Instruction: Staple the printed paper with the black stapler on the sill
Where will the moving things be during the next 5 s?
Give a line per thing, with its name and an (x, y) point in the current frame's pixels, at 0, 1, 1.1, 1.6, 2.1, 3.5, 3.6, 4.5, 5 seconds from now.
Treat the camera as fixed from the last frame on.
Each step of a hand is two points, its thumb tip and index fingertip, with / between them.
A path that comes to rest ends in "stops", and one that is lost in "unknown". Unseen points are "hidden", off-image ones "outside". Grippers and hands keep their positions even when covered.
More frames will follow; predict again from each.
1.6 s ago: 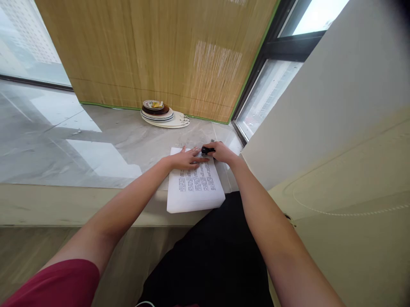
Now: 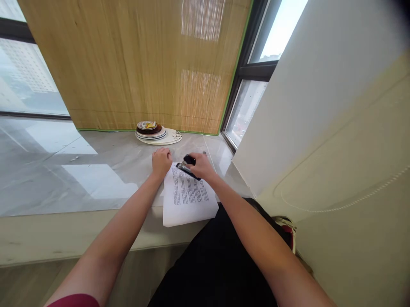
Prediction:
black stapler: (189, 166) (193, 170) (193, 170) (193, 170) (193, 170) (191, 167) (190, 168) (187, 159) (179, 160)
left hand: (168, 155)/(171, 157) (161, 156)/(164, 157) (161, 156)/(165, 157) (131, 163)/(137, 158) (120, 164)/(124, 160) (184, 174)/(182, 165) (184, 174)/(182, 164) (161, 151)/(166, 152) (165, 158)/(170, 155)
right hand: (187, 165)/(185, 162) (196, 162)/(196, 158) (192, 163)/(192, 158) (196, 158)/(196, 152) (167, 160)/(162, 152) (196, 168)/(190, 165) (199, 167)/(191, 165) (188, 162)/(187, 159) (182, 165)/(176, 167)

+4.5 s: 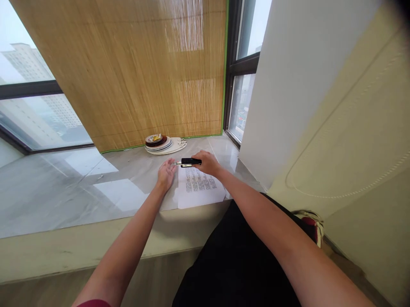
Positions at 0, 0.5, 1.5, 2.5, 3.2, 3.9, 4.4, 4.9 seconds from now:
black stapler: (190, 162) (183, 165) (192, 170) (201, 174) stops
left hand: (167, 159)/(173, 159) (172, 164)/(177, 161) (180, 170)/(188, 161) (172, 163)/(172, 158) (174, 164)/(177, 165) (190, 173)/(189, 171) stops
right hand: (193, 165)/(192, 162) (187, 168)/(183, 171) (182, 172)/(180, 166) (220, 156)/(217, 157) (213, 155)/(213, 156) (194, 180)/(193, 170) (196, 178)/(195, 172) (197, 177)/(196, 171)

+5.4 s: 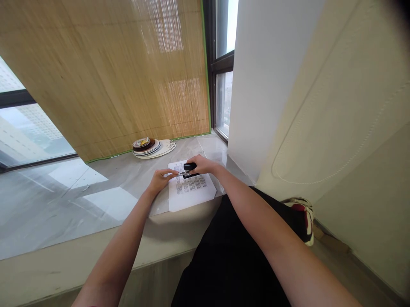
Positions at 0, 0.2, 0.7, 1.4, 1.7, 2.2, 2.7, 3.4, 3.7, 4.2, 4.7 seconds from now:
black stapler: (191, 170) (184, 171) (190, 170) (166, 176) (166, 176) (166, 176) (166, 176) (185, 168) stops
left hand: (177, 174)/(177, 174) (177, 174)/(174, 170) (169, 168)/(168, 166) (150, 165)/(151, 165) (140, 167)/(141, 166) (145, 167)/(146, 166) (142, 167)/(143, 167) (180, 182)/(178, 170) (179, 180)/(178, 170) (181, 181)/(177, 172) (160, 160)/(165, 159)
right hand: (191, 173)/(188, 170) (183, 174)/(181, 172) (188, 176)/(186, 171) (178, 163)/(178, 158) (163, 169)/(162, 165) (164, 167)/(165, 161) (172, 169)/(169, 164) (192, 175)/(191, 171) (193, 171)/(189, 167) (197, 168)/(193, 165) (185, 171)/(182, 165)

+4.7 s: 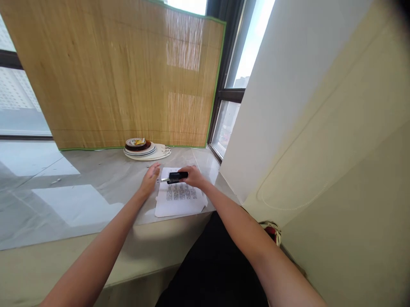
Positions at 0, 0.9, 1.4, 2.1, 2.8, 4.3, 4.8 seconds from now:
left hand: (157, 165)/(160, 164) (151, 166)/(154, 162) (163, 172)/(173, 168) (149, 169)/(150, 165) (153, 172)/(155, 171) (164, 180)/(165, 181) (162, 175)/(164, 173)
right hand: (179, 180)/(176, 173) (179, 182)/(179, 175) (166, 178)/(160, 176) (199, 166)/(198, 165) (201, 165)/(198, 166) (180, 183)/(180, 177) (181, 186)/(181, 180)

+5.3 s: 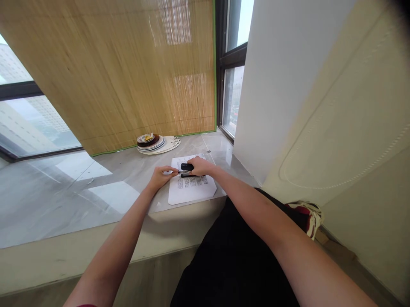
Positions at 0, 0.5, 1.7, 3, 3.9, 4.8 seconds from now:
black stapler: (189, 170) (189, 170) (190, 161) (208, 157) (199, 160) (198, 162)
printed white paper sheets: (192, 180) (192, 180) (192, 180) (190, 186) (193, 191) (194, 192)
left hand: (178, 173)/(178, 172) (179, 173)/(179, 172) (177, 170)/(178, 164) (182, 180)/(185, 175) (188, 183)/(195, 172) (189, 183)/(196, 171)
right hand: (190, 174)/(189, 169) (190, 175)/(188, 169) (189, 165)/(190, 162) (209, 161)/(207, 157) (197, 164)/(192, 160) (197, 165)/(191, 161)

